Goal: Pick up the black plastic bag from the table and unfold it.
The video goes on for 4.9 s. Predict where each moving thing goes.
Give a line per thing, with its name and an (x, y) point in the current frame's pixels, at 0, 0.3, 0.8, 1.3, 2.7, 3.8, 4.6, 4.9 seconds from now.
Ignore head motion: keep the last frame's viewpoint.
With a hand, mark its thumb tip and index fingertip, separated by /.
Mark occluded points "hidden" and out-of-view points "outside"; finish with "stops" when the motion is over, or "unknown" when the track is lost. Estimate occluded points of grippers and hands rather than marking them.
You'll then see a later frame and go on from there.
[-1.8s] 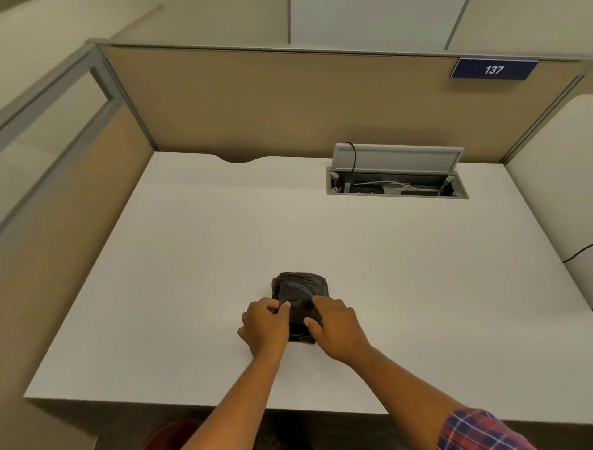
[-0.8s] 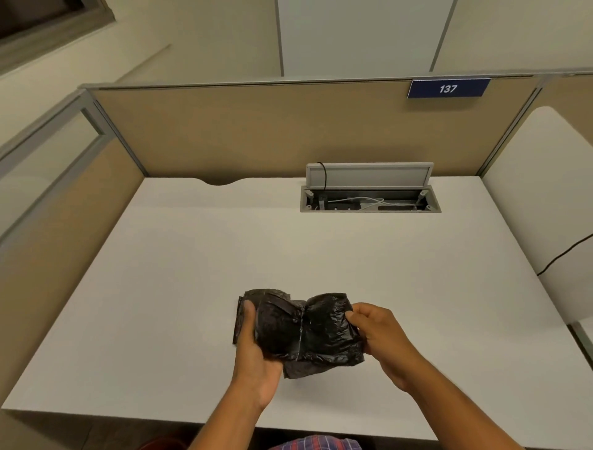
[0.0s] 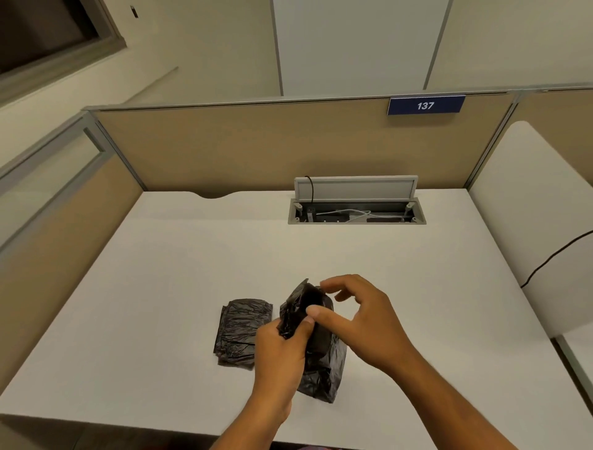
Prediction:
black plastic bag: (315, 341) (323, 349) (308, 385) outside outside outside outside outside
left hand: (310, 312)/(316, 313) (312, 323)/(314, 321) (284, 364)/(281, 354) outside outside outside unknown
right hand: (313, 310)/(318, 288) (346, 313)/(344, 315) (355, 364)/(354, 320) outside outside outside outside outside

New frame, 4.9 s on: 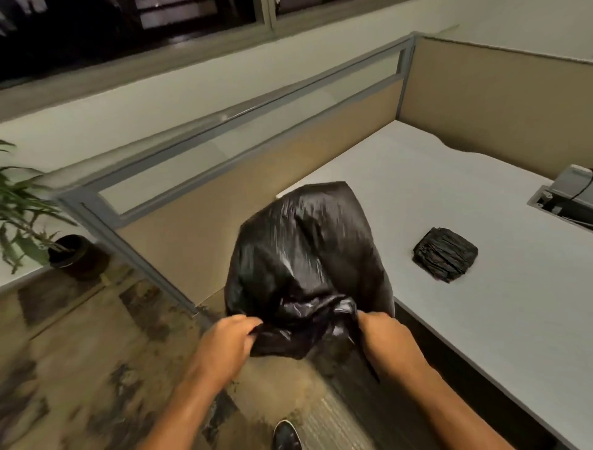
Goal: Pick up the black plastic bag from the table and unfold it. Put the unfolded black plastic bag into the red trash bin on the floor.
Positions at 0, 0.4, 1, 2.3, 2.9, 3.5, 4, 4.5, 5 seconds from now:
black plastic bag: (308, 269) (280, 333) (271, 335) (280, 313) (286, 306) stops
left hand: (243, 328)/(254, 310) (209, 295)/(221, 290) (226, 311)/(231, 301) (246, 300)/(252, 301) (254, 295)/(257, 296) (256, 318)/(252, 310) (262, 339)/(260, 341) (268, 344)/(268, 345) (273, 342)/(272, 343)
right hand: (357, 327)/(352, 324) (347, 297)/(335, 291) (324, 290)/(315, 289) (308, 283)/(304, 284) (307, 284)/(311, 291) (313, 308)/(313, 305) (314, 331)/(315, 331) (300, 318)/(301, 328) (311, 321)/(309, 328)

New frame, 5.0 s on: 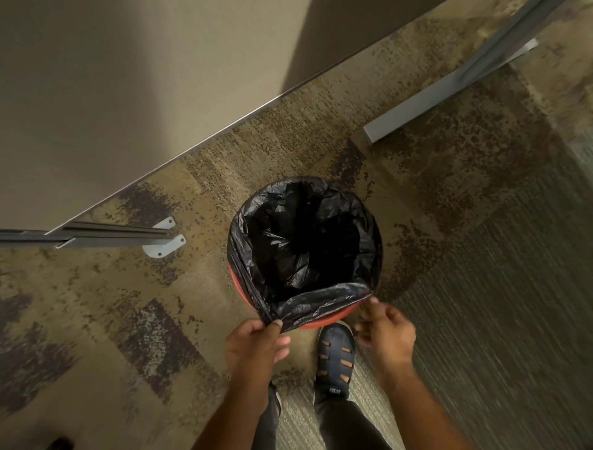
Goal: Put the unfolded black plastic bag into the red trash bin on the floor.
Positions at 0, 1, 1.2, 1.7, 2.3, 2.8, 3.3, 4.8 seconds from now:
black plastic bag: (305, 251) (306, 254) (306, 252) (304, 252) (289, 277) (301, 301) (309, 299) (324, 289)
red trash bin: (305, 254) (305, 254) (305, 254) (305, 254) (285, 273) (298, 297) (306, 296) (323, 288)
left hand: (275, 327)/(273, 330) (313, 328)/(312, 328) (306, 332)/(302, 328) (274, 335)/(274, 330) (219, 305)/(225, 302) (228, 273)/(231, 270) (244, 251)/(247, 247) (247, 250)/(250, 247)
right hand: (371, 295)/(363, 309) (371, 282)/(364, 273) (367, 283)/(362, 276) (388, 280)/(387, 276) (248, 243)/(239, 242) (272, 240)/(267, 228) (288, 230)/(292, 232) (363, 200)/(364, 222)

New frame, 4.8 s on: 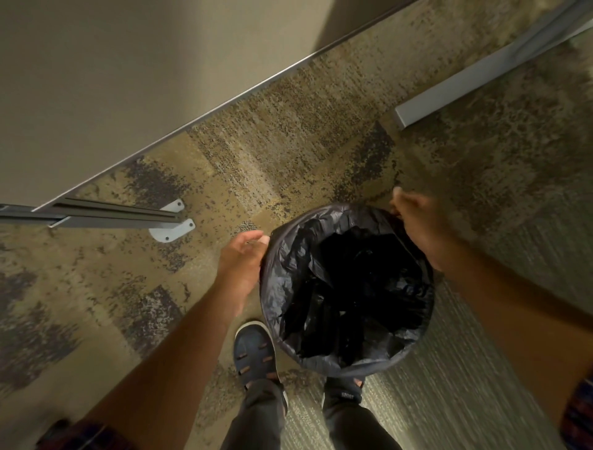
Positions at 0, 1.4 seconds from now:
black plastic bag: (347, 289) (250, 267)
red trash bin: (347, 289) (257, 260)
left hand: (261, 241)/(265, 237) (169, 308)/(180, 317)
right hand: (398, 190)/(395, 216) (326, 250)/(322, 237)

